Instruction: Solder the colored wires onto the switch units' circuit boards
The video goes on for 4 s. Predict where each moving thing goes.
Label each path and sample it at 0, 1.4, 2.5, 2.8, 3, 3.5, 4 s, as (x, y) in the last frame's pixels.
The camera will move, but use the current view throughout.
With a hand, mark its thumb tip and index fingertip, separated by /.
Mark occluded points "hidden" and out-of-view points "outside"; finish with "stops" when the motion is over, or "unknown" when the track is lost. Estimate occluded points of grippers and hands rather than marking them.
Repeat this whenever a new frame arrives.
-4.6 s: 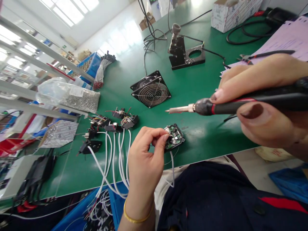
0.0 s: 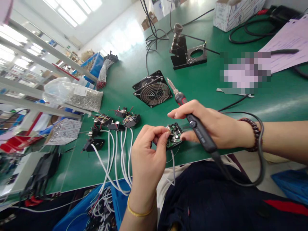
black and red soldering iron: (195, 124) (186, 129) (210, 112) (245, 105) (265, 99) (279, 105) (267, 110)
left hand: (164, 132)/(170, 136) (163, 143)/(176, 141) (167, 140)/(169, 137) (168, 139)/(168, 135) (170, 138)/(169, 135) (172, 138)/(171, 135) (172, 137)/(172, 135)
right hand: (180, 136)/(176, 124) (178, 147)/(172, 134) (192, 118)/(185, 118) (201, 108)/(185, 101) (216, 108)/(200, 106) (225, 115)/(231, 124) (214, 118)/(222, 129)

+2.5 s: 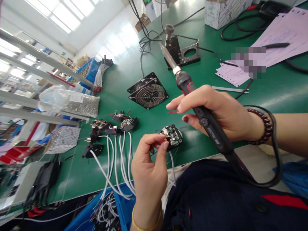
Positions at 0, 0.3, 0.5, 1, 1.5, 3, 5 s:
black and red soldering iron: (202, 112) (233, 105) (249, 99) (265, 104) (254, 108) (251, 96) hidden
black switch unit with circuit board and white cable: (172, 137) (172, 136) (173, 137) (173, 136) (173, 136) (173, 137) (163, 141)
left hand: (164, 142)/(165, 140) (165, 141)/(164, 137) (167, 140)/(166, 137) (169, 140)/(167, 137) (169, 139)/(168, 137) (169, 138)/(168, 137) (166, 153)/(175, 155)
right hand: (185, 119)/(177, 121) (191, 110)/(174, 104) (204, 110)/(188, 109) (215, 115)/(220, 124) (205, 120)/(213, 129) (207, 103)/(206, 115) unknown

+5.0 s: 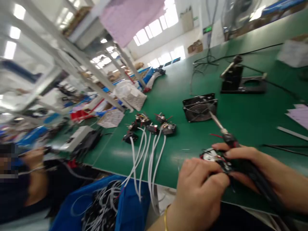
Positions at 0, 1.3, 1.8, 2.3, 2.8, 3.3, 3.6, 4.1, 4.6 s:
black and red soldering iron: hidden (278, 189) hidden hidden hidden outside outside hidden hidden
black switch unit with circuit board and white cable: (214, 160) (232, 158) (235, 159) stops
left hand: (216, 175)/(229, 182) (222, 161)/(229, 169) (220, 163)/(229, 167) (220, 161)/(228, 165) (220, 161)/(227, 164) (220, 161)/(227, 164) (220, 160)/(227, 164) (222, 160)/(228, 164) (223, 160)/(230, 164)

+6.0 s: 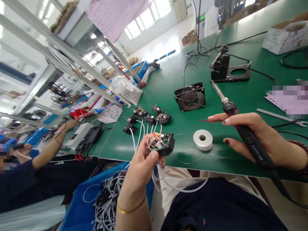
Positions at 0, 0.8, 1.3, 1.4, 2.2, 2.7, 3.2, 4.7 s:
black and red soldering iron: (245, 133) (234, 134) (235, 132) (235, 132) (216, 131) (220, 131) (220, 132) (251, 119)
black switch unit with circuit board and white cable: (161, 144) (168, 121) stops
black switch unit with round metal disc and white cable: hidden (136, 115) (139, 113) (133, 111) (201, 134) (200, 136) stops
thin solder wire: (185, 160) (185, 160) (185, 160) (185, 160) (185, 160) (178, 155) (189, 148) (185, 140)
left hand: (159, 147)/(161, 135) (137, 117)/(134, 117) (142, 102)/(138, 101) (138, 104)/(135, 104) (175, 137)/(175, 135) (175, 136)/(174, 139) (182, 141)/(183, 147) (182, 137)/(180, 144)
right hand: (223, 142)/(221, 126) (221, 142)/(216, 131) (222, 140)/(216, 131) (222, 140)/(217, 131) (206, 145)/(201, 127) (208, 144)/(203, 126) (208, 146)/(202, 128) (239, 120)/(231, 122)

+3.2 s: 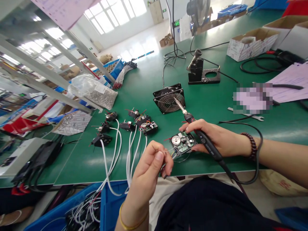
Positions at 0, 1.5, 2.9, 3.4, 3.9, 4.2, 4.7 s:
black and red soldering iron: (201, 135) (230, 122) (228, 123) (229, 127) (230, 127) (230, 127) (237, 115)
thin solder wire: (172, 156) (168, 147) (169, 145) (169, 152) (170, 150) (171, 151) (166, 168)
left hand: (164, 151)/(166, 158) (164, 145)/(162, 153) (167, 144)/(165, 148) (165, 151)/(163, 155) (168, 149)/(165, 154) (169, 148)/(166, 153) (160, 175)/(161, 180)
right hand: (191, 150)/(184, 133) (218, 123)/(211, 125) (216, 125)/(208, 126) (217, 129)/(211, 130) (214, 131)/(209, 133) (213, 130)/(210, 132) (241, 109)/(231, 111)

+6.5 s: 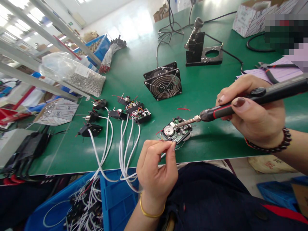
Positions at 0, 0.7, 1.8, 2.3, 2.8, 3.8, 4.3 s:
black and red soldering iron: (245, 101) hidden (250, 98) (253, 96) (261, 95) (261, 96) (263, 94)
thin solder wire: (177, 145) (178, 146) (179, 141) (179, 141) (183, 142) (184, 139) (183, 143)
left hand: (169, 143)/(174, 147) (170, 150)/(176, 153) (171, 140)/(176, 144) (172, 141)/(177, 144) (176, 144)/(182, 147) (177, 141)/(181, 143) (176, 145)/(181, 149)

